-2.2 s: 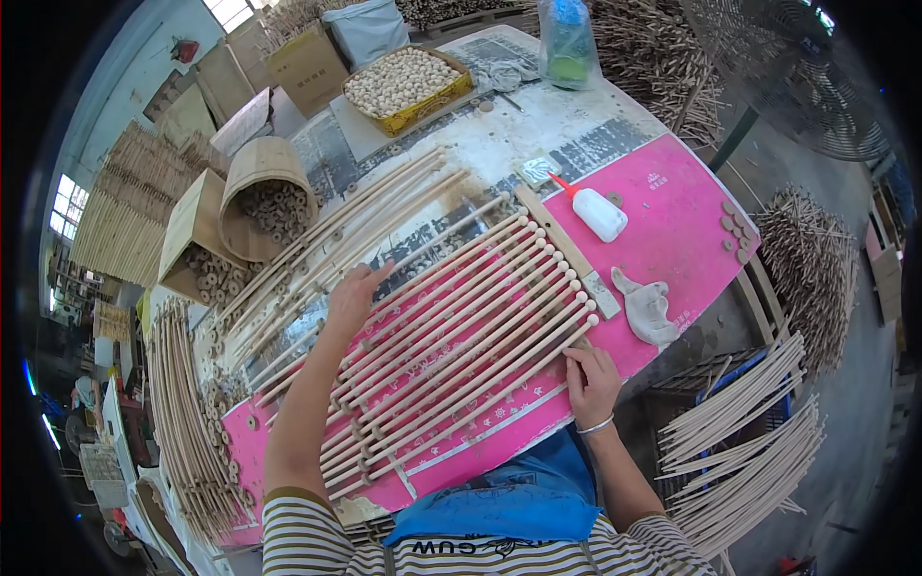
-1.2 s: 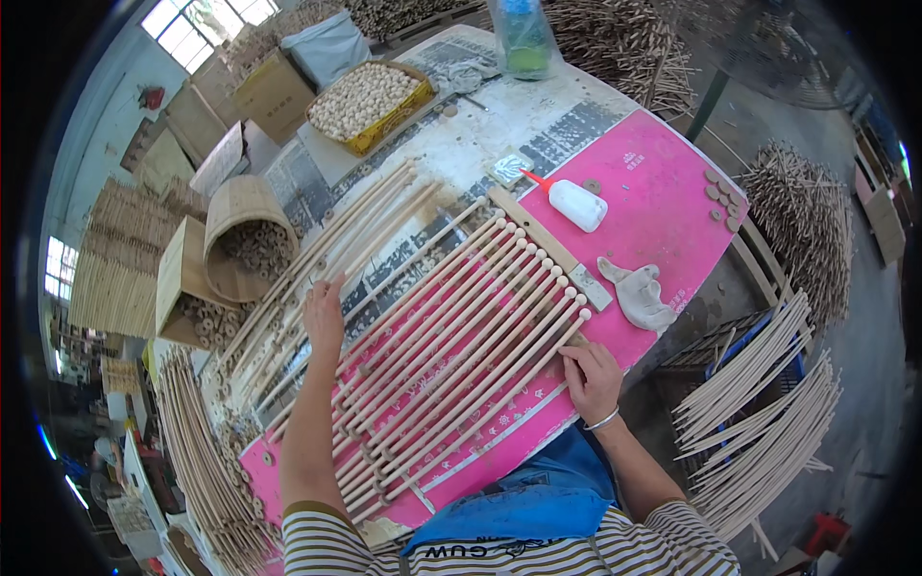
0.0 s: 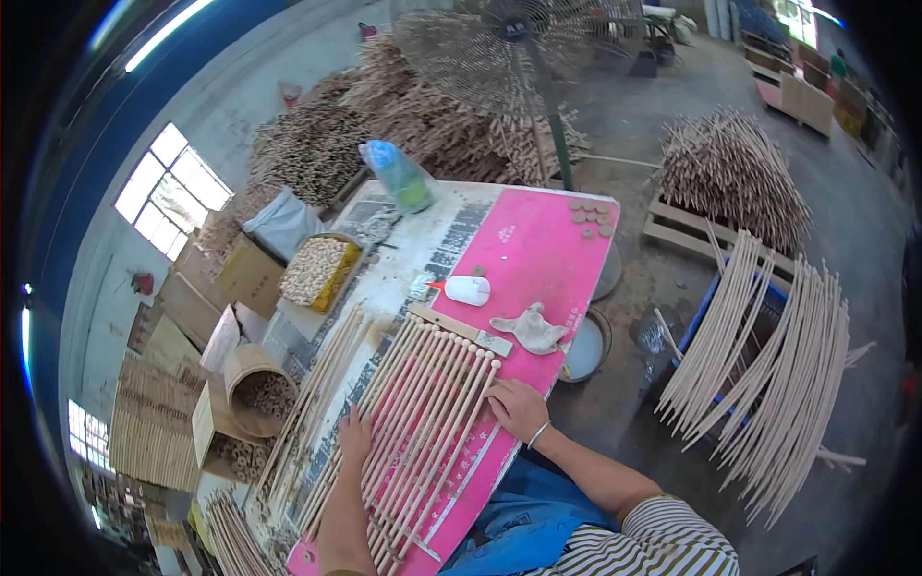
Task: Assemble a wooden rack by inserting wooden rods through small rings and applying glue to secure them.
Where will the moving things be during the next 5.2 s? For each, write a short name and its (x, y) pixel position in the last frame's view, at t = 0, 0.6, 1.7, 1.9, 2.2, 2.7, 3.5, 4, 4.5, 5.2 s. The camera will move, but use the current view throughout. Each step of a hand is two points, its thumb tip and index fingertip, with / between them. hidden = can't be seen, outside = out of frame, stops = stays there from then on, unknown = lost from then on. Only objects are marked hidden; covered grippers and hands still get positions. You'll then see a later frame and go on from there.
white glue bottle with red nozzle: (465, 289) (465, 289) (465, 289) (465, 289) (465, 289) (469, 292) (411, 313) (412, 317) (414, 319) (416, 323)
long wooden rod: (356, 412) (362, 408) (349, 430) stops
left hand: (365, 420)/(350, 408) (364, 424)/(343, 414) (370, 429)/(349, 419) (375, 424)/(353, 417) (379, 417)/(357, 411) (386, 409)/(365, 400) stops
right hand: (492, 402)/(490, 396) (480, 408)/(482, 404) (488, 406)/(485, 401) (490, 402)/(487, 398) (487, 340)/(484, 322) (475, 306)/(481, 272) (420, 318)/(412, 291) (421, 320)/(412, 296) (423, 321)/(413, 297) (424, 325)/(416, 302)

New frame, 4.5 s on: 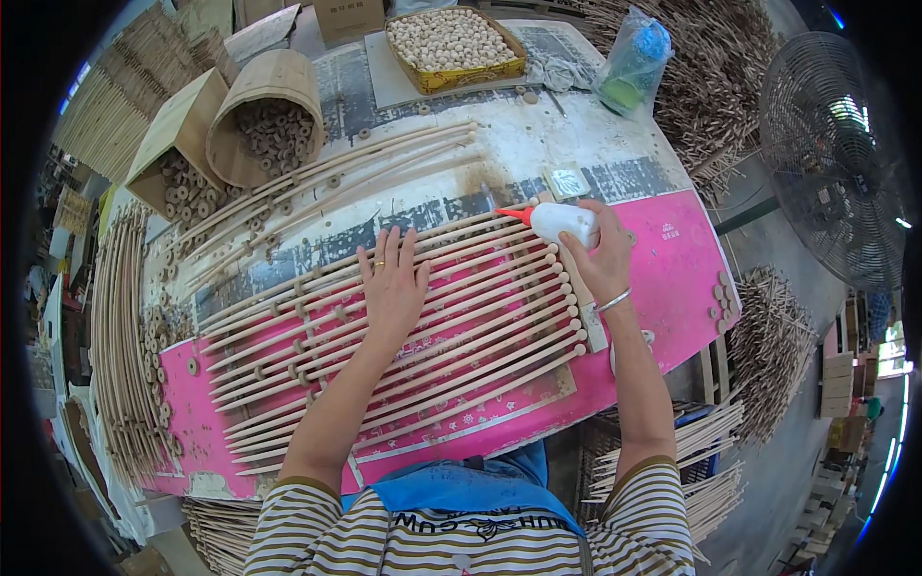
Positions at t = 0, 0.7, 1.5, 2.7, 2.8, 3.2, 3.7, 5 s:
white glue bottle with red nozzle: (560, 223) (559, 229) (563, 243) (569, 268) (569, 269) (574, 281) (578, 292) (584, 318)
right hand: (566, 236)/(585, 207) (564, 241)/(582, 214) (567, 254)/(588, 228) (573, 281)/(595, 255) (573, 282)/(595, 257) (576, 293)/(599, 268) (582, 306)/(606, 281) (587, 333)/(612, 309)

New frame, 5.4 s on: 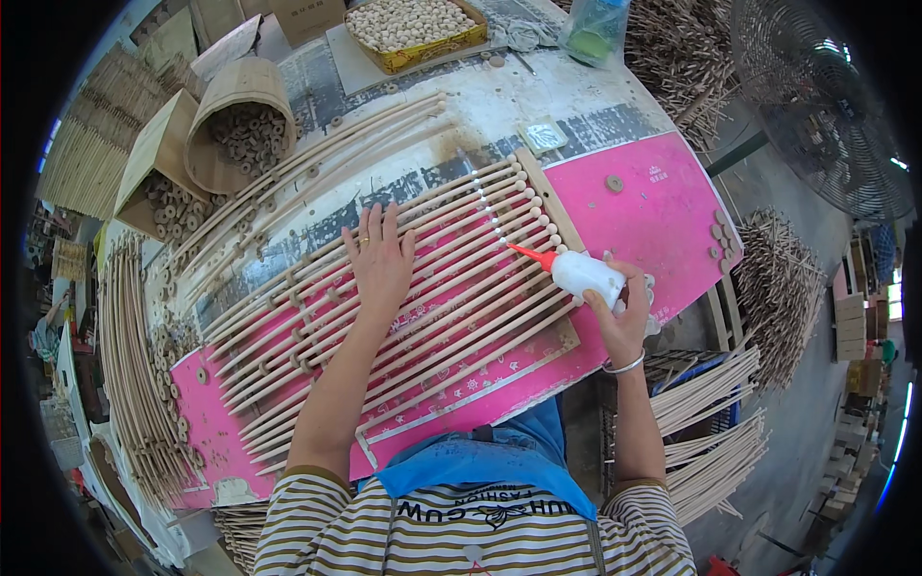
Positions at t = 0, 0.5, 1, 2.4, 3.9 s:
white glue bottle with red nozzle: (583, 275) (588, 284) (584, 301) (603, 332) (612, 363)
right hand: (587, 292)/(611, 265) (589, 302)/(614, 275) (587, 318)/(612, 292) (602, 351)/(630, 327) (609, 380)/(637, 358)

